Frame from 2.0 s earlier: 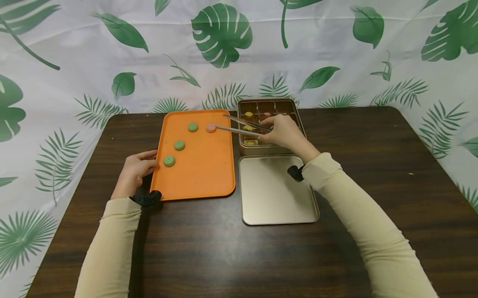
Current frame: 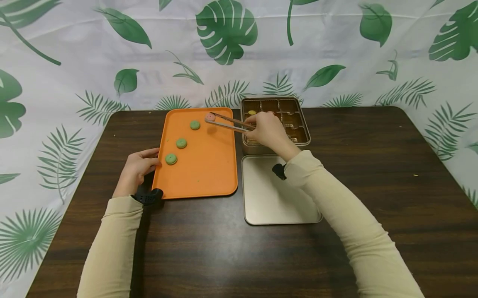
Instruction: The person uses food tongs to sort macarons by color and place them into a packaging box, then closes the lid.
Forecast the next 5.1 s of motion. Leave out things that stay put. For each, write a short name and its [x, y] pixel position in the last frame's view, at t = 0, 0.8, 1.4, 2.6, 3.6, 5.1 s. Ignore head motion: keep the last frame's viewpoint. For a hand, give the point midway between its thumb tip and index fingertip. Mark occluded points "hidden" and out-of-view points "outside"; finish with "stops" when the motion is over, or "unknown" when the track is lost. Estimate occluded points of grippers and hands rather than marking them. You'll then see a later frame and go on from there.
metal food tongs: [243, 127] [287, 125] [306, 140] [304, 140] [243, 153] [214, 160]
pink macaron: [210, 118] [249, 109] [270, 126] [272, 140] stops
right hand: [247, 129] [294, 129] [317, 143] [316, 144] [252, 154] [218, 162]

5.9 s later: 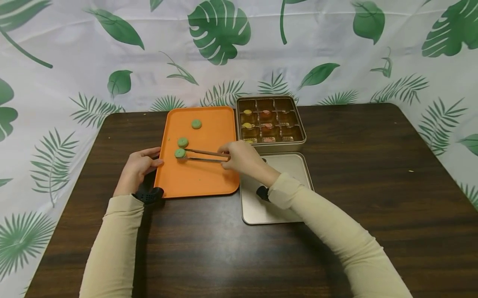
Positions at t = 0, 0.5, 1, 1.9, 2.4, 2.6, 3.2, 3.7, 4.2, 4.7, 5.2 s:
metal food tongs: [218, 157] [233, 138] [261, 121] [302, 116] [305, 118] [306, 118] [307, 120] [300, 116] [270, 121] [241, 133] [228, 147]
green macaron: [180, 153] [194, 127] [220, 105] [273, 99] [279, 103] [280, 103] [282, 104] [282, 107] [282, 110] stops
right hand: [221, 159] [240, 141] [267, 126] [312, 121] [316, 124] [316, 124] [318, 125] [309, 121] [278, 124] [249, 137] [233, 148]

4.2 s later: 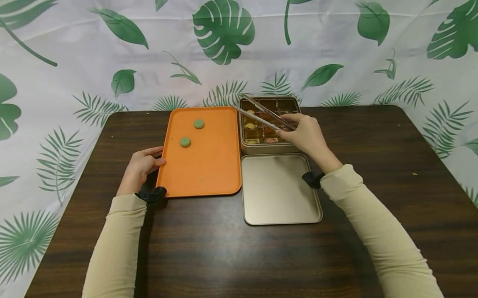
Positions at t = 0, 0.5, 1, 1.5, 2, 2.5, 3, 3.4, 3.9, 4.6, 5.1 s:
metal food tongs: [273, 121] [244, 133] [231, 147] [224, 149] [222, 150] [220, 153] [217, 157] [220, 155] [231, 140] [282, 120] [306, 126]
green macaron: [185, 142] [185, 142] [185, 142] [185, 142] [185, 142] [185, 142] [181, 151] [183, 149] [191, 128] [242, 100] [270, 105]
right hand: [281, 124] [252, 137] [236, 148] [231, 151] [227, 152] [224, 155] [222, 160] [225, 156] [239, 142] [291, 124] [314, 131]

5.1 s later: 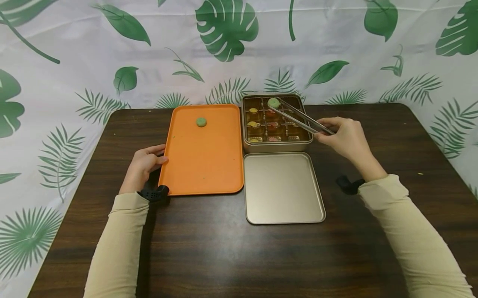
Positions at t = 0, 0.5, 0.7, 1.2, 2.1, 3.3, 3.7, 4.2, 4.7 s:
metal food tongs: [310, 124] [320, 131] [322, 132] [323, 133] [304, 118] [242, 121] [235, 125] [231, 124] [229, 128]
green macaron: [273, 103] [287, 111] [290, 112] [291, 113] [293, 124] stops
right hand: [319, 129] [331, 137] [333, 138] [334, 139] [315, 124] [245, 124] [238, 127] [233, 125] [231, 127]

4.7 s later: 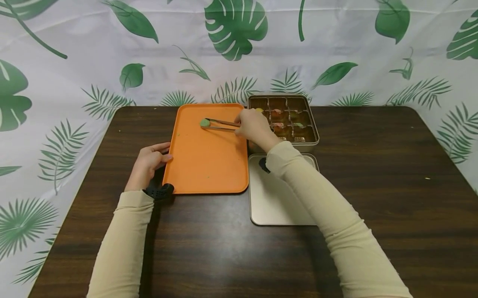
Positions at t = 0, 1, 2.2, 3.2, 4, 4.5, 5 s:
metal food tongs: [235, 127] [254, 99] [339, 121] [349, 145] [349, 144] [356, 138] [365, 140]
green macaron: [205, 123] [211, 81] [293, 100] [306, 129] [300, 139] stops
right hand: [237, 127] [260, 103] [344, 124] [359, 149] [358, 149] [363, 142] [371, 141]

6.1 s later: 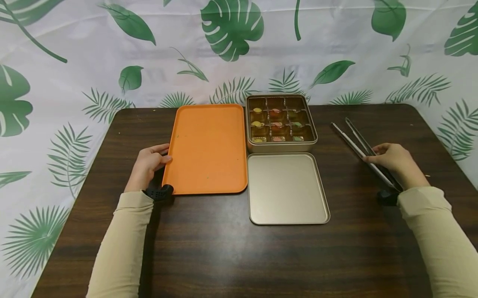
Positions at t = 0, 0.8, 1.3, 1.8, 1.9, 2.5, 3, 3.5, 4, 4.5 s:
square gold tin lid: [288, 188] [288, 188] [288, 188] [288, 188] [288, 188] [289, 188] [293, 188] [305, 169] [305, 105] [289, 98]
left hand: [172, 151] [172, 151] [181, 142] [231, 167] [239, 173] [253, 193] [255, 191] [255, 167] [252, 119] [257, 105]
right hand: [372, 152] [361, 147] [334, 165] [321, 177] [321, 178] [324, 184] [328, 183] [338, 160] [349, 113] [335, 93]

